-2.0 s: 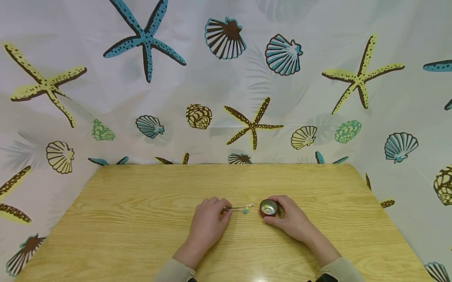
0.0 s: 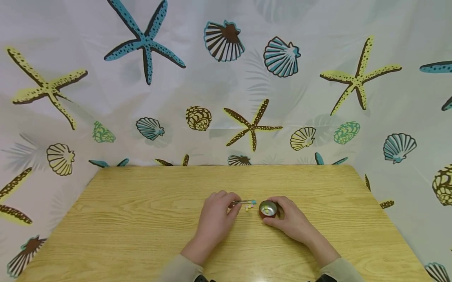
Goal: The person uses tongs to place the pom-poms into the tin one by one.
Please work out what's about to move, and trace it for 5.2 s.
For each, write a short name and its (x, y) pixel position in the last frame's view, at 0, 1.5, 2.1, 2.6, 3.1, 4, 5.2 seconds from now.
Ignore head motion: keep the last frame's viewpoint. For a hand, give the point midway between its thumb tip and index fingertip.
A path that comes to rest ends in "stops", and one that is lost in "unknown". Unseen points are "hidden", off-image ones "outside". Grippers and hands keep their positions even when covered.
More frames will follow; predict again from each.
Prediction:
blue pom-pom: (254, 202) (269, 213) stops
yellow pom-pom: (246, 209) (246, 209) (246, 209) (246, 209) (246, 209) (248, 208) (261, 202)
left hand: (228, 198) (230, 197) (221, 200) (221, 202) (221, 204) (221, 203) (232, 197)

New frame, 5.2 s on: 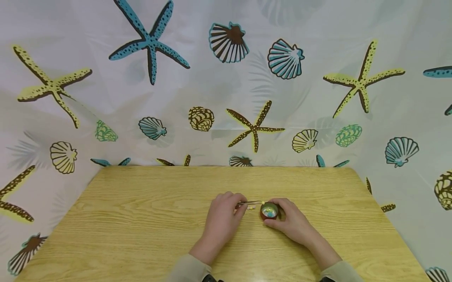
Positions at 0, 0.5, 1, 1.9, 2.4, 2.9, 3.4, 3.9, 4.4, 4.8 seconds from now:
metal tongs: (250, 202) (255, 205) (251, 204) (236, 205) (237, 206) (236, 208) (235, 207) (237, 206) (231, 202) (235, 199)
left hand: (234, 198) (239, 199) (235, 199) (220, 200) (221, 201) (222, 203) (221, 202) (222, 201) (217, 198) (222, 196)

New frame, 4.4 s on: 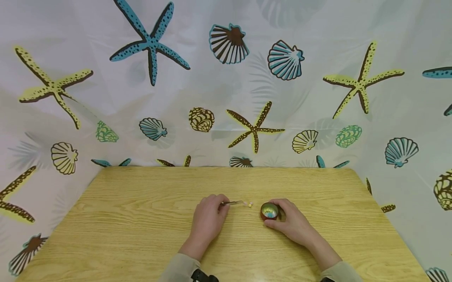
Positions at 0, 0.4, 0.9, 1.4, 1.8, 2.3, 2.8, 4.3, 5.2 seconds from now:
metal tongs: (232, 202) (235, 200) (250, 202) (255, 206) (257, 207) (257, 206) (254, 210) (239, 203) (239, 204)
pink pom-pom: (244, 203) (249, 200) (265, 202) (268, 207) (269, 208) (270, 208) (269, 211) hidden hidden
left hand: (218, 198) (222, 196) (235, 198) (238, 201) (239, 202) (239, 202) (237, 203) (224, 199) (224, 199)

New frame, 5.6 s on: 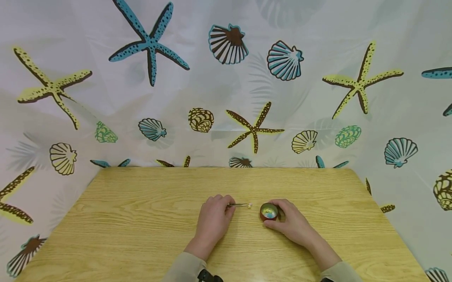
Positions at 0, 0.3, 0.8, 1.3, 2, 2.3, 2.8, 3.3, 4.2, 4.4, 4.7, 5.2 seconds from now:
metal tongs: (238, 204) (235, 202) (237, 200) (246, 199) (253, 207) (250, 207) (238, 203) (237, 203) (237, 205) (237, 204) (238, 202) (248, 203)
yellow pom-pom: (249, 205) (247, 202) (250, 200) (260, 199) (267, 209) (267, 210) hidden hidden hidden hidden hidden hidden
pink pom-pom: (249, 207) (249, 207) (249, 207) (249, 207) (249, 207) (249, 207) (249, 207) (249, 207) (248, 206) (249, 206) (250, 202) (261, 203)
left hand: (223, 200) (221, 198) (223, 196) (231, 195) (235, 202) (233, 202) (224, 198) (222, 199) (222, 200) (222, 199) (224, 198) (233, 199)

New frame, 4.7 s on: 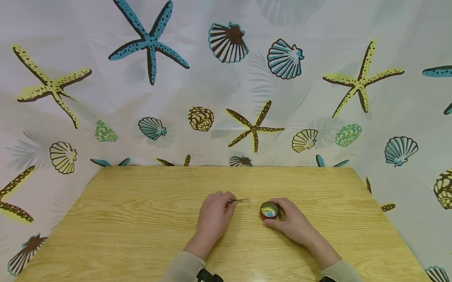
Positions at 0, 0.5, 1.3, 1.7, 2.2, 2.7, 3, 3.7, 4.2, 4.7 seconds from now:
metal tongs: (238, 201) (248, 202) (255, 209) (252, 209) (249, 208) (248, 207) (238, 204) (215, 203) (215, 198) hidden
pink pom-pom: (250, 201) (261, 202) (267, 210) (267, 212) hidden hidden hidden hidden hidden hidden
left hand: (224, 197) (233, 198) (238, 204) (235, 204) (233, 203) (231, 201) (222, 200) (203, 199) (202, 195) unknown

